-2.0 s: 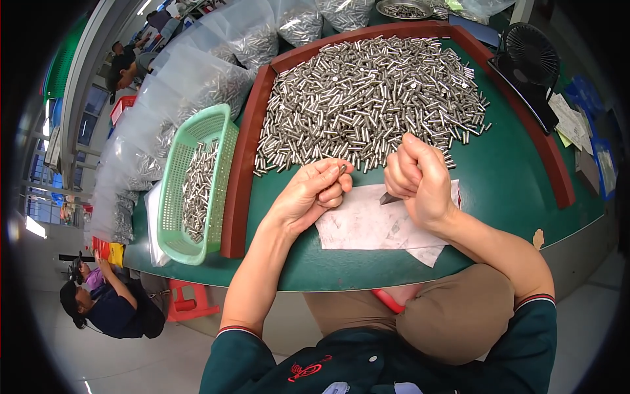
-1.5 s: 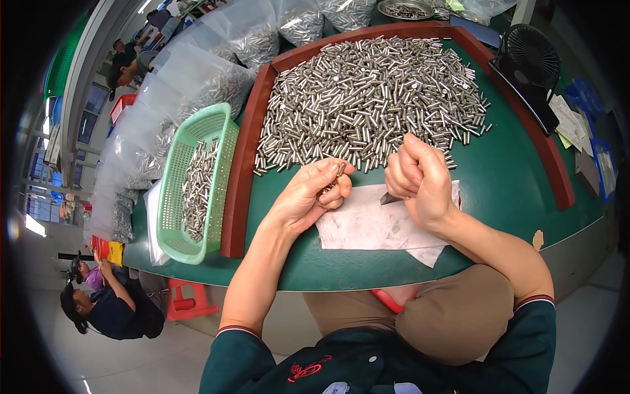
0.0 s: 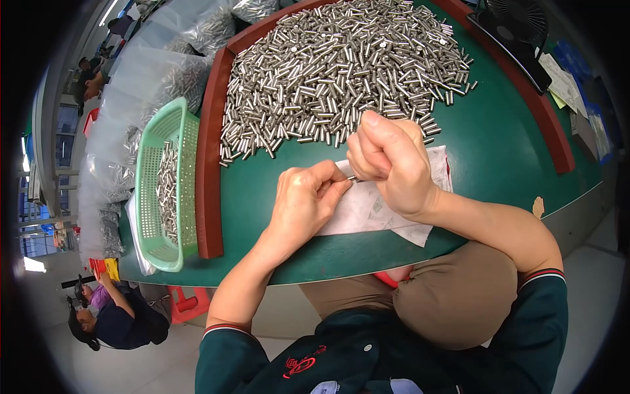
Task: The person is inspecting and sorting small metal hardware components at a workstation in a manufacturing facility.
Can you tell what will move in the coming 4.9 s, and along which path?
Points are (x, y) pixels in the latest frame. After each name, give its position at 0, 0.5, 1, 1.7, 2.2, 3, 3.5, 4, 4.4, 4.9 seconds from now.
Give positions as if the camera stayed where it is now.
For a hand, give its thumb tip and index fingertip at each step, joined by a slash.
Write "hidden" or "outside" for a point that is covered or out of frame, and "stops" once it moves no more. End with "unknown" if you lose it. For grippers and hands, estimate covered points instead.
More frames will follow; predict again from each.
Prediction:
small silver metal tube: (349, 178) (317, 155) hidden hidden hidden hidden hidden hidden hidden hidden
small silver metal tube: hidden hidden hidden hidden hidden hidden hidden (303, 141) (318, 158) (325, 162)
left hand: (342, 184)/(333, 185) (311, 158)/(316, 163) (276, 135)/(293, 150) (312, 156)/(320, 156) (314, 157)/(327, 152) (325, 163)/(333, 165) (277, 134)/(282, 142) (296, 147)/(289, 147) (306, 156)/(312, 156) (315, 158)/(324, 159)

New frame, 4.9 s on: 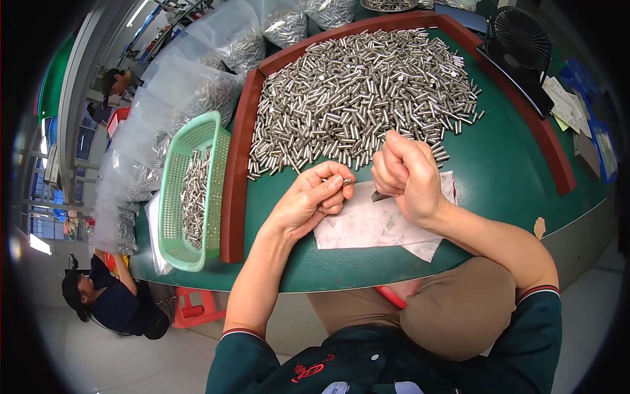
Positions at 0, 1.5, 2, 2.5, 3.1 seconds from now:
dark metal scraping blade: (379, 196) (375, 194) (374, 194) (379, 195) (390, 180)
left hand: (338, 177)/(346, 179) (268, 158)/(264, 156) (299, 158)/(298, 155) (279, 163)/(275, 163) (208, 329)/(214, 328)
right hand: (390, 133)/(408, 177) (394, 132)/(413, 175) (394, 132)/(412, 174) (397, 129)/(416, 173) (409, 108)/(430, 149)

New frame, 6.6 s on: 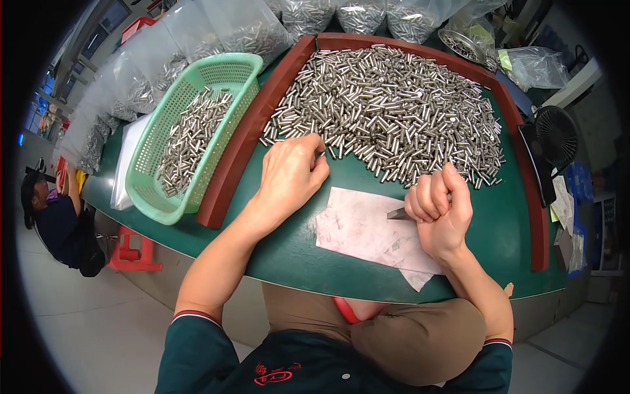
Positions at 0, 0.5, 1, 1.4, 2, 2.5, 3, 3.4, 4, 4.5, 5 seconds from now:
dark metal scraping blade: (398, 214) (396, 213) (399, 213) (398, 214) (398, 214) (402, 214) (399, 214) (399, 213) (398, 214) (413, 224) (409, 222)
small bunch of silver metal tubes: hidden (324, 157) (324, 157) (324, 157) (324, 157) (320, 159) (319, 152) (336, 149) (330, 156) hidden hidden
left hand: (316, 159)/(314, 152) (322, 161)/(317, 156) (326, 159)/(320, 154) (327, 158)/(320, 155) (323, 159)/(316, 157) (319, 160)/(313, 158) (320, 155)/(314, 152) (333, 152)/(328, 148) (324, 158)/(325, 154) (319, 152)/(318, 148) (314, 151)/(315, 145)
right hand: (447, 165)/(444, 209) (449, 164)/(445, 208) (454, 161)/(450, 205) (456, 161)/(450, 205) (448, 164)/(445, 209) (444, 163)/(441, 209) (446, 165)/(444, 208) (447, 164)/(444, 208) (444, 162)/(442, 208) (427, 155)/(422, 199) (423, 153)/(418, 197)

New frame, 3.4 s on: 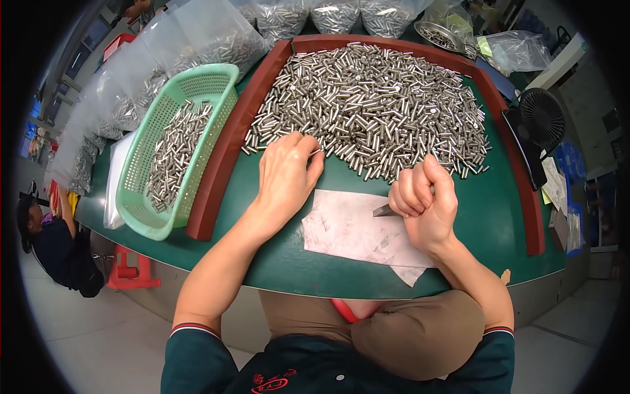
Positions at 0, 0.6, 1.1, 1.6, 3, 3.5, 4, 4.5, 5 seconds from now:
dark metal scraping blade: (383, 211) (381, 212) (398, 221) (393, 219) hidden hidden (389, 214) stops
small bunch of silver metal tubes: (316, 152) (311, 159) hidden hidden hidden hidden (339, 172) (340, 174) (361, 209)
left hand: (313, 155)/(308, 152) (305, 162)/(306, 158) (300, 157)/(298, 153) (295, 156)/(296, 150) (363, 99)/(364, 102) (268, 130)/(275, 132) (333, 176)/(343, 174) (337, 179)/(345, 175) (351, 212)/(357, 202)
right hand: (428, 157)/(428, 202) (424, 155)/(426, 202) (406, 150)/(405, 194) (401, 148)/(401, 193) (389, 129)/(384, 146) (334, 138)/(329, 156) (415, 158)/(419, 204) (416, 162)/(420, 208) (415, 165)/(415, 212)

